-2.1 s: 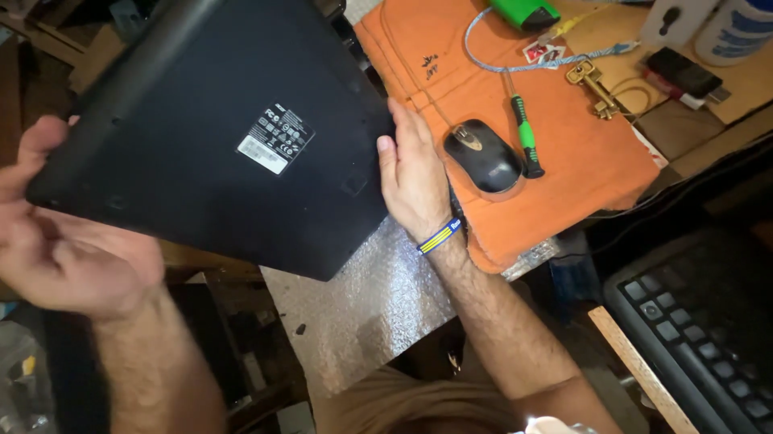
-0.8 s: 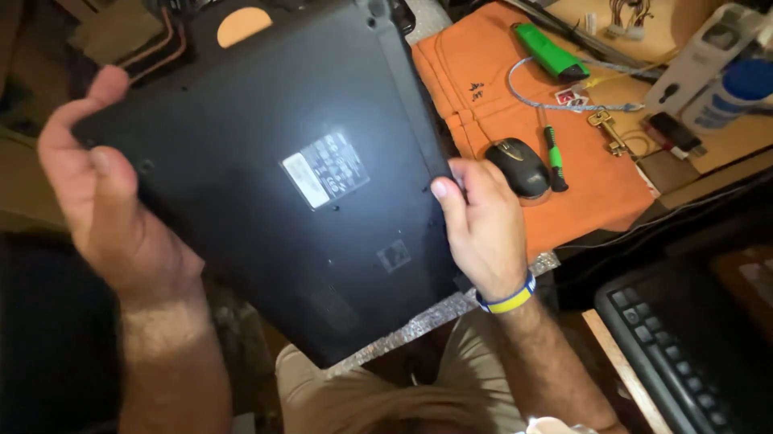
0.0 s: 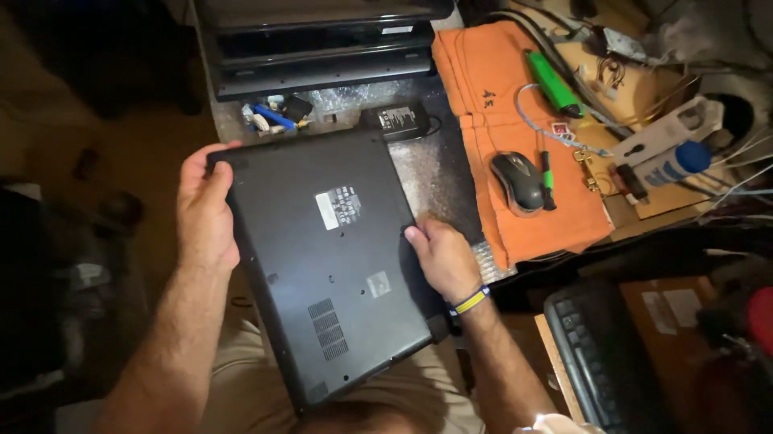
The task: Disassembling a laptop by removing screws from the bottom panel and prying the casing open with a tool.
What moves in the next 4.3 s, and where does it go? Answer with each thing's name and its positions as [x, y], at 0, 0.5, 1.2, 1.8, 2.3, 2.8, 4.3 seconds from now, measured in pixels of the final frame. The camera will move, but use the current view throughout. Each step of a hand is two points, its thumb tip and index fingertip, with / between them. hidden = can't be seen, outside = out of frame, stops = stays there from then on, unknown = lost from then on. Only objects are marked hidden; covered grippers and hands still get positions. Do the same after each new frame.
black laptop: [332, 259] [329, 268] [328, 277] [318, 278] [313, 272] [310, 266] [307, 272]
green and black screwdriver: [547, 177] [547, 177] [547, 177] [466, 201] [379, 228] [360, 224] [328, 231]
left hand: [222, 161]/[219, 147] [216, 195]/[206, 180] [212, 211]/[203, 196] [206, 217]/[197, 200] stops
right hand: [409, 232]/[417, 236] [398, 236]/[415, 237] [513, 205]/[510, 201] [568, 166]/[587, 183] [395, 235]/[399, 219] [374, 227]/[379, 215] [326, 240]/[361, 230]

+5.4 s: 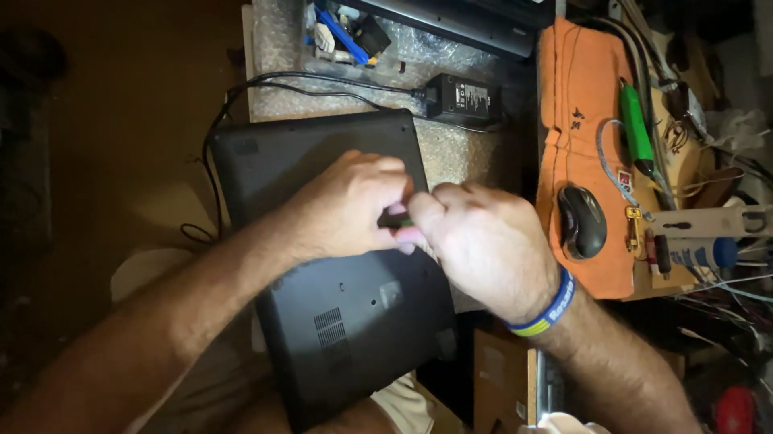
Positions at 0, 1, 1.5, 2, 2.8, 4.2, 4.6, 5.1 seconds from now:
green and black screwdriver: [399, 221] [383, 216] [395, 218] [410, 223] [410, 228] [533, 318] [530, 315] [497, 282]
left hand: [415, 251]/[406, 210] [398, 241]/[388, 223] [411, 256]/[394, 221] [349, 219]/[361, 214] [362, 232]/[362, 227] [580, 146]/[573, 144] [584, 133]/[587, 127] [501, 125]/[505, 113]
right hand: [392, 239]/[434, 215] [405, 231]/[408, 220] [394, 238]/[423, 212] [409, 232]/[422, 223] [439, 237]/[422, 229] [541, 328]/[537, 320] [537, 326]/[538, 316] [494, 290]/[503, 298]

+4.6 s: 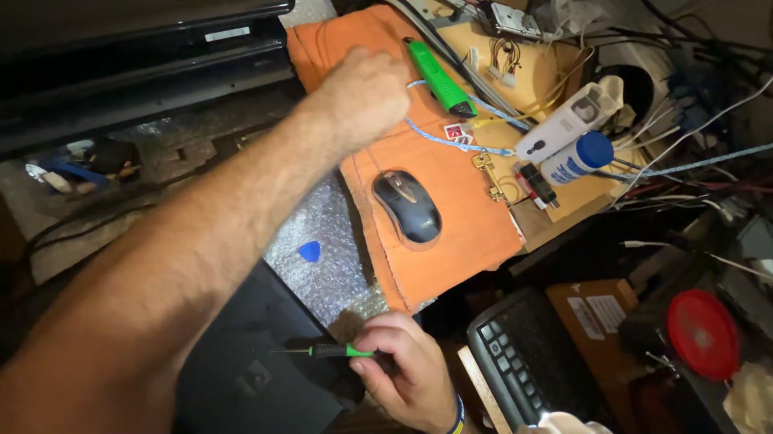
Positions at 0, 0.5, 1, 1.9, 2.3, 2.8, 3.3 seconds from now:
black laptop: [211, 356] [211, 356] [208, 353] [235, 349] [228, 354] [243, 354] [289, 344]
green and black screwdriver: [344, 351] [350, 312] [355, 283] [352, 292] stops
slim optical drive: hidden hidden hidden hidden [61, 294] [68, 311] [73, 350]
left hand: [385, 111]/[383, 105] [214, 177]/[210, 164] [83, 290]/[77, 262] [73, 278]/[55, 290] [64, 314]/[37, 321] [65, 332]/[57, 319] [78, 362]/[66, 365]
right hand: [355, 359]/[359, 346] [350, 323]/[365, 325] [358, 296]/[370, 289] [341, 426]/[339, 389] [344, 401]/[339, 365] [360, 388]/[356, 355] [381, 380]/[373, 343]

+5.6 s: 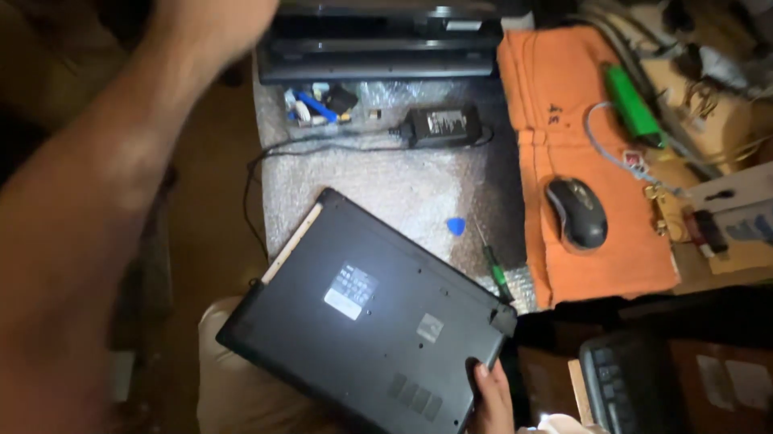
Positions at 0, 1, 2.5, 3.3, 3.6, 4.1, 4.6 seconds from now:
black laptop: [368, 319] [371, 304] [275, 309] [297, 299] [286, 304] [284, 312] [348, 294]
right hand: [479, 366]/[475, 340] [486, 345]/[481, 345] [218, 277]/[250, 258] [303, 389]/[298, 319] [298, 374]/[291, 322] [313, 357]/[299, 315] [351, 313]/[350, 267]

